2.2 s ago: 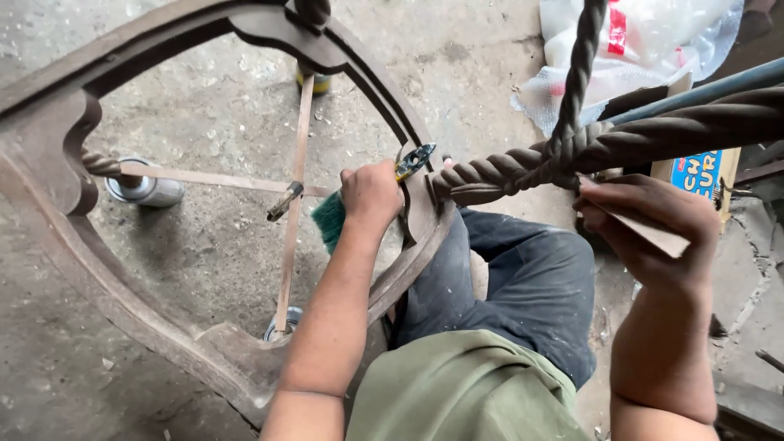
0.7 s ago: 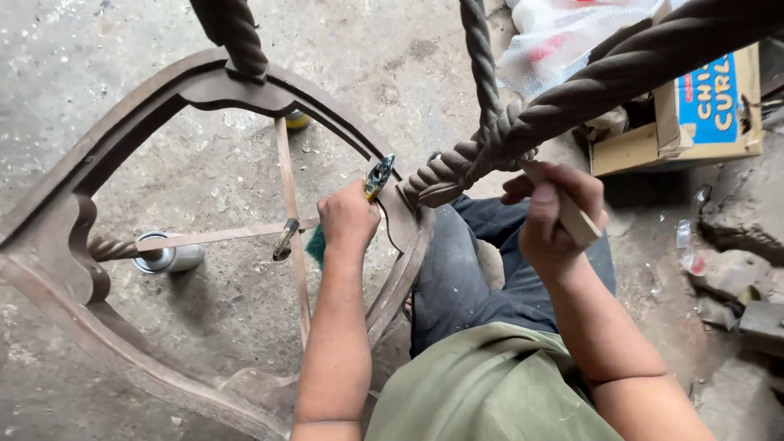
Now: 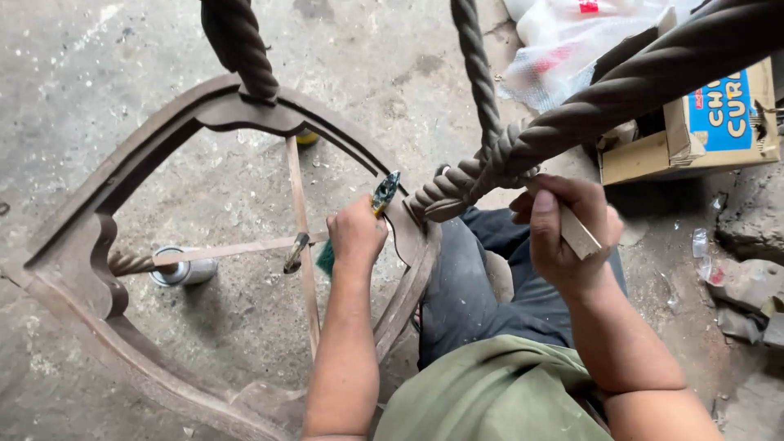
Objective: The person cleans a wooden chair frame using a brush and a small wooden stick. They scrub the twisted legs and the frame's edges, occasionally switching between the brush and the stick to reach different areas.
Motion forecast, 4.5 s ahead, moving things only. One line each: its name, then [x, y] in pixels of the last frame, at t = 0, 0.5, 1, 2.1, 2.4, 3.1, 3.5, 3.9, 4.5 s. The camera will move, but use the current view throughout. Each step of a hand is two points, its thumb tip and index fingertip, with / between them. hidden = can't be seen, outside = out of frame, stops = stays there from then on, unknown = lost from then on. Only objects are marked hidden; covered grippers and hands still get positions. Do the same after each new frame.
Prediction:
small flat wooden stick: [566, 220] [603, 213] [577, 215] [573, 218] [568, 210] [539, 236] [594, 226] [568, 217] [586, 199]
right hand: [542, 191]/[537, 179] [567, 187]/[584, 168] [539, 177]/[557, 189] [543, 179]/[555, 199] [541, 176]/[561, 194] [531, 194]/[533, 205] [538, 195]/[554, 224] [544, 175]/[557, 194] [543, 163]/[562, 175]

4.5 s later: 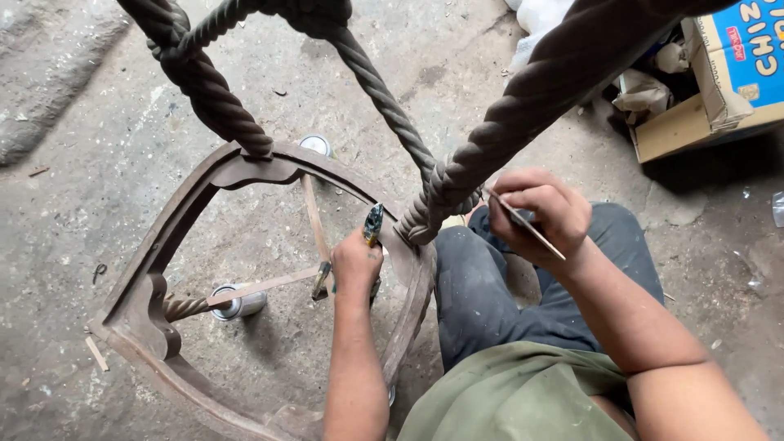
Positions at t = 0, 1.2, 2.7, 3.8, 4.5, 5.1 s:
paintbrush with green bristles: [363, 245] [365, 248] [362, 247] [354, 252] [474, 353] [490, 361]
small flat wooden stick: [528, 225] [541, 202] [535, 209] [639, 259] [653, 248] [641, 248]
left hand: [375, 248]/[373, 249] [376, 248]/[373, 249] [380, 244]/[377, 245] [365, 246]/[366, 235] [486, 357]/[492, 347] [521, 358]/[530, 349]
right hand: [482, 196]/[503, 205] [503, 175]/[513, 189] [488, 188]/[504, 201] [618, 251]/[614, 259] [640, 253]/[633, 250] [629, 253]/[620, 249]

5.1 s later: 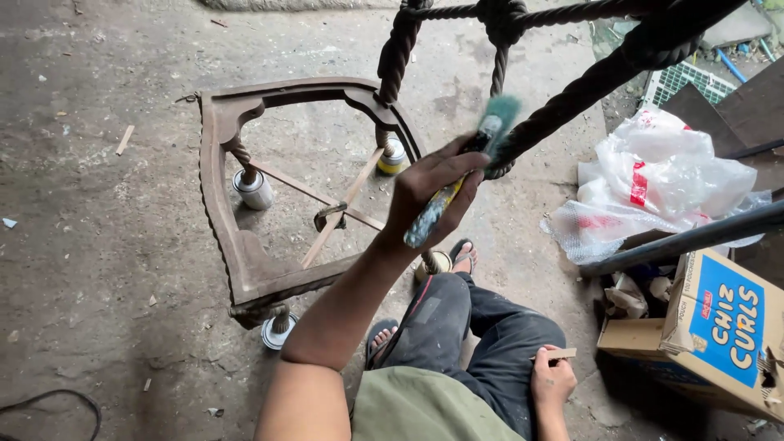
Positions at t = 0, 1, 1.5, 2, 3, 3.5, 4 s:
paintbrush with green bristles: [463, 169] [504, 198] [446, 257] [474, 251] [352, 227] stops
small flat wooden stick: [556, 354] [557, 355] [557, 358] [547, 357] [497, 196] [504, 188] [480, 191]
left hand: [476, 182]/[487, 171] [514, 214]/[522, 205] [449, 262]/[466, 257] [485, 261]/[489, 261] [363, 228]/[360, 231] stops
right hand: [546, 350]/[542, 347] [547, 353]/[542, 349] [544, 353]/[543, 353] [533, 349]/[538, 346] [484, 178]/[490, 191] [492, 172]/[499, 186] [475, 172]/[481, 187]

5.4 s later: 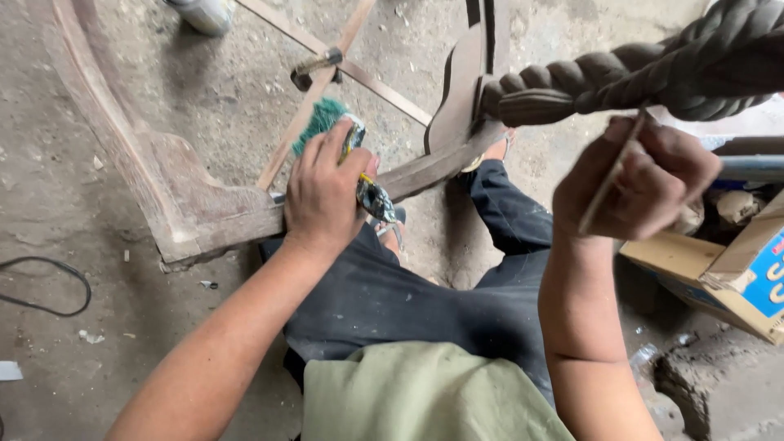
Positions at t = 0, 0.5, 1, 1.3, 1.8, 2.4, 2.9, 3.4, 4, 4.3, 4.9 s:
paintbrush with green bristles: [349, 163] [342, 78] [410, 36] [429, 52] [431, 58] [434, 57] [439, 58] [442, 55] [439, 51] outside [549, 146]
small flat wooden stick: [612, 172] [670, 207] [707, 184] [683, 175] [673, 151] [755, 157] [631, 173] [552, 148] [595, 252] [599, 364] [589, 335]
left hand: [365, 174]/[366, 172] [379, 48]/[394, 38] [433, 39]/[448, 19] [444, 49]/[465, 36] [442, 41]/[465, 38] [450, 38]/[469, 37] [457, 36]/[466, 44] [463, 34]/[470, 38] [460, 27]/[448, 52] outside [598, 128]/[611, 111]
right hand: [637, 133]/[634, 174] [674, 146]/[676, 200] [710, 120]/[713, 175] [673, 118]/[689, 151] [688, 97]/[687, 144] [750, 82]/[750, 129] [661, 120]/[661, 152] [561, 113]/[553, 120] [580, 218]/[582, 228] [586, 357]/[588, 357] [572, 346]/[574, 349]

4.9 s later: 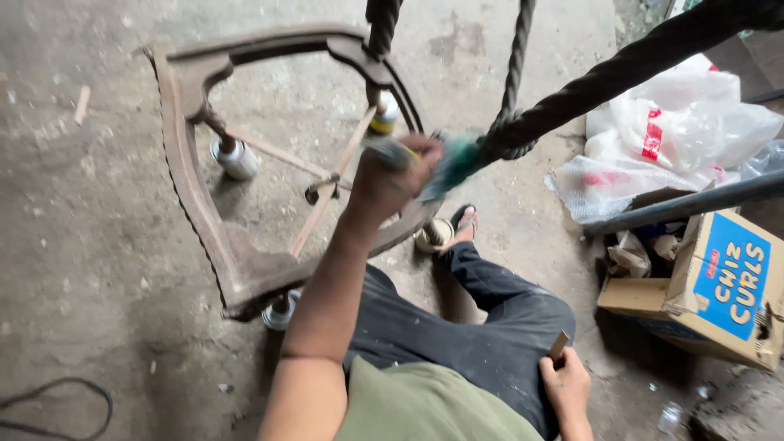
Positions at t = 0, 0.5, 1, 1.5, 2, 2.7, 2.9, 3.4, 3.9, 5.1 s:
paintbrush with green bristles: [423, 162] [478, 238] [549, 100] [659, 94] outside [670, 78] outside [754, 80] outside outside
small flat wooden stick: [559, 347] [557, 342] [558, 340] [560, 335] [557, 329] [560, 333] [560, 330] [564, 332] [688, 254] outside
left hand: [439, 150]/[441, 143] [503, 237]/[511, 232] [571, 104]/[569, 103] [645, 110]/[670, 79] [759, 170]/outside [652, 71]/[659, 93] outside [772, 30]/[731, 66] outside outside
right hand: [547, 359]/[552, 363] [548, 354]/[555, 361] [548, 353]/[554, 359] [548, 348]/[552, 353] [547, 344]/[552, 350] [551, 346]/[556, 353] [551, 345]/[555, 352] [551, 343]/[553, 347] [645, 240]/[658, 237] outside

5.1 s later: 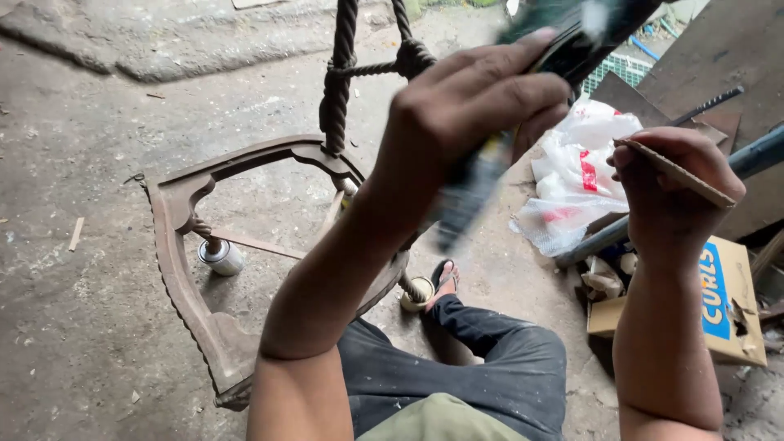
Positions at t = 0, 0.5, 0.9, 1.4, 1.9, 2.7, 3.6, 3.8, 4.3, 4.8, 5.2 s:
paintbrush with green bristles: [521, 104] [536, 80] [638, 108] [635, 109] [635, 120] [641, 90] [515, 308] [497, 353] [465, 328] outside [653, 163]
small flat wooden stick: [675, 173] [667, 222] [589, 311] [581, 346] [553, 351] [553, 353] [539, 350] [513, 333] hidden hidden hidden
left hand: [560, 116]/[557, 95] [558, 95]/[557, 90] [658, 126]/[675, 113] [668, 127]/[672, 110] [664, 137]/[665, 126] [662, 118]/[667, 109] [539, 324]/[524, 295] [515, 369]/[523, 348] [489, 327]/[470, 284] [369, 258]/[344, 234] [368, 269]/[349, 250]
right hand: [617, 147]/[636, 144] [616, 217]/[631, 205] [566, 307]/[566, 302] [558, 343]/[558, 342] [536, 350]/[535, 348] [537, 355]/[536, 353] [522, 353]/[519, 355] [508, 348]/[506, 355] [451, 345]/[450, 325] [733, 183]/[778, 164] [643, 173]/[646, 151]

